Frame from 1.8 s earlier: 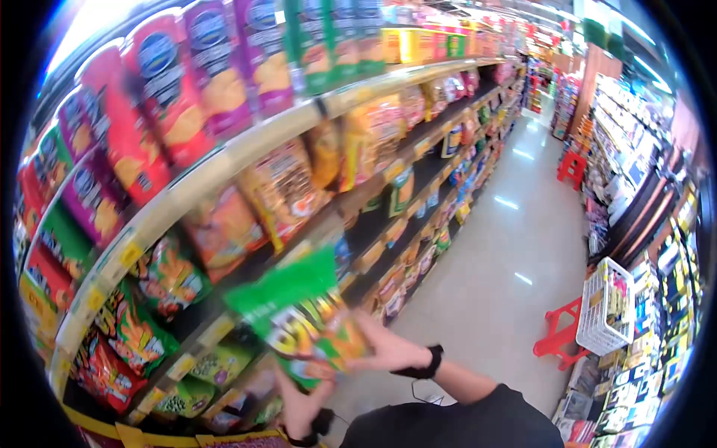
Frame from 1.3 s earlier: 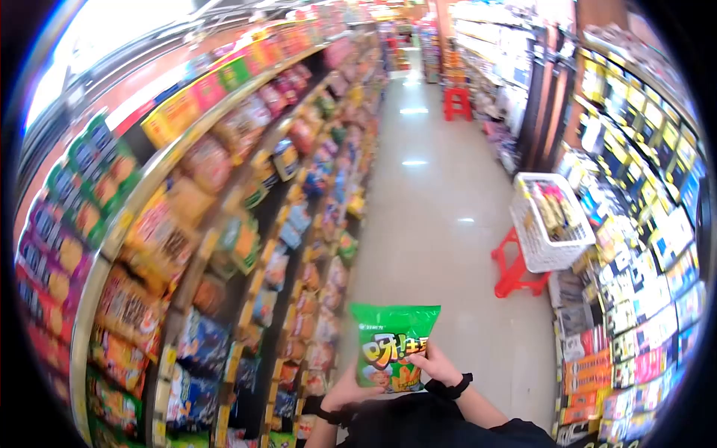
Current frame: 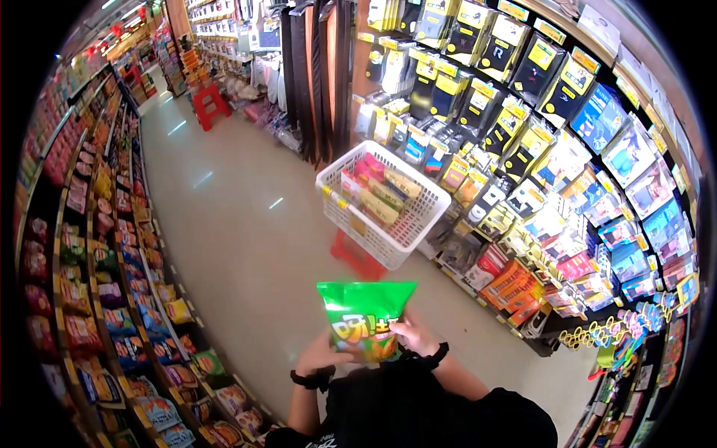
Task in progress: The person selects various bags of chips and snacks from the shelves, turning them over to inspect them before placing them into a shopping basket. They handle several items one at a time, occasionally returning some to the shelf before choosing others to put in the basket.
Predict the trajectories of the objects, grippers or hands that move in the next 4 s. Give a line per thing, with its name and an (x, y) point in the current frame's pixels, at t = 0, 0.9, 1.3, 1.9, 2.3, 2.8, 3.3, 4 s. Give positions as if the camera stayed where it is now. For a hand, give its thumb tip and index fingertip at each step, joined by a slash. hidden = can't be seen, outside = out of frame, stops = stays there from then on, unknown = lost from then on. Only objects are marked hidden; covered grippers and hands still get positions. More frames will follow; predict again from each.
green potato snack bag: (366, 319) (393, 190) (355, 165) (343, 184) stops
left hand: (355, 353)/(351, 320) (383, 191)/(386, 177) (344, 166)/(352, 158) (335, 174)/(334, 179) (335, 176)/(327, 177) (336, 173)/(333, 187) (337, 182)/(340, 190) (372, 365)/(370, 363)
right hand: (389, 322)/(381, 296) (405, 201)/(405, 192) (362, 169)/(369, 159) (352, 192)/(355, 181) (353, 195)/(353, 185) (355, 189)/(358, 187) (368, 227)/(368, 230) (305, 399)/(306, 400)

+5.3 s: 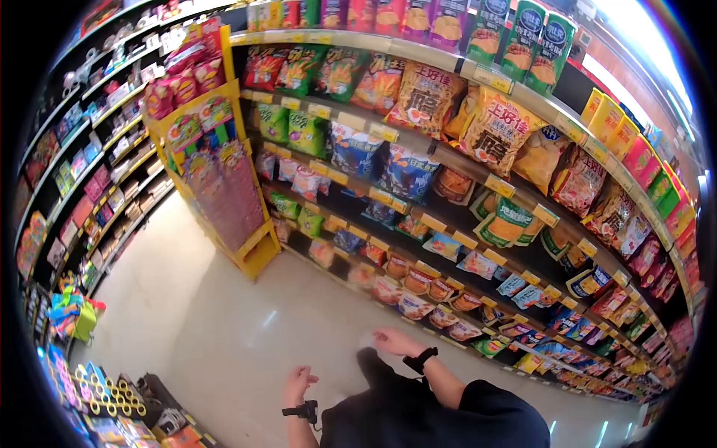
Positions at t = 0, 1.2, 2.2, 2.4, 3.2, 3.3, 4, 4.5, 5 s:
blue and white snack bag: (408, 174) (404, 179) (405, 203) (424, 231) (461, 407) (460, 428) outside outside hidden
left hand: (307, 365)/(309, 366) (396, 187)/(389, 169) (386, 215)/(393, 197) (401, 236)/(416, 217) (454, 386)/(472, 393) (455, 405)/(470, 413) outside outside outside
right hand: (376, 339)/(374, 332) (405, 188)/(431, 178) (396, 225)/(425, 225) (407, 253)/(437, 254) (430, 409)/(450, 426) (430, 425)/(445, 441) outside outside outside

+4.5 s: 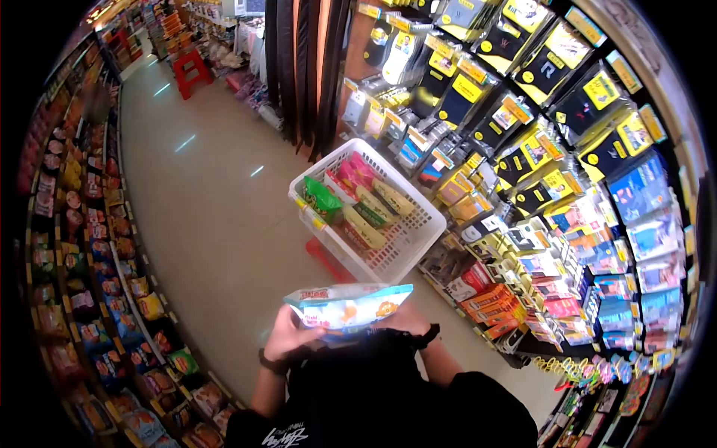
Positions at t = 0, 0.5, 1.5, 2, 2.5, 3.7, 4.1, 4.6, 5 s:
blue and white snack bag: (348, 310) (414, 233) (397, 254) (394, 257) hidden hidden hidden hidden hidden
left hand: (326, 329)/(318, 295) (405, 250)/(393, 230) (389, 273)/(382, 265) (348, 288)/(348, 284) (246, 354)/(249, 350) (173, 404)/(176, 399) (128, 383)/(129, 383) (78, 373)/(78, 382) (75, 363)/(76, 374)
right hand: (370, 322)/(368, 291) (426, 242)/(416, 224) (406, 249)/(399, 239) (406, 252)/(405, 240) (311, 303)/(307, 290) (197, 326)/(196, 321) (130, 295)/(128, 294) (75, 338)/(68, 337) (75, 353)/(67, 347)

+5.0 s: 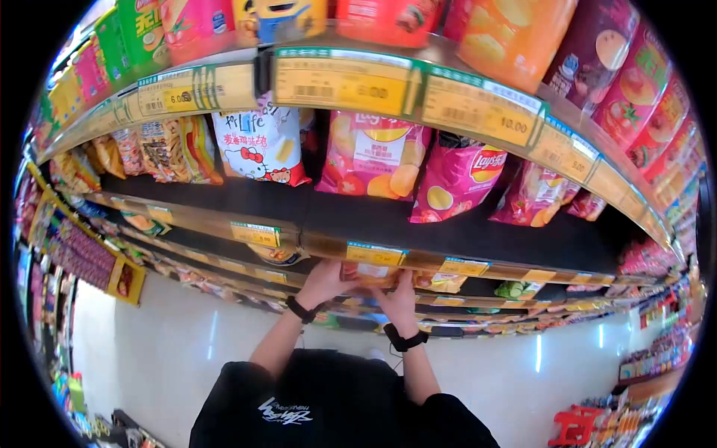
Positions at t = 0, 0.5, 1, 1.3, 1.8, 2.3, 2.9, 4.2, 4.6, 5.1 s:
orange-red Lay's chip bag: (369, 274) (369, 305) (296, 375) (235, 440) outside outside outside hidden outside outside
left hand: (358, 279)/(350, 256) (364, 331)/(343, 294) (321, 416)/(271, 382) outside outside outside outside unknown
right hand: (375, 284)/(398, 264) (377, 330)/(373, 300) (322, 395)/(307, 363) (271, 444)/(250, 419) outside outside outside outside outside outside

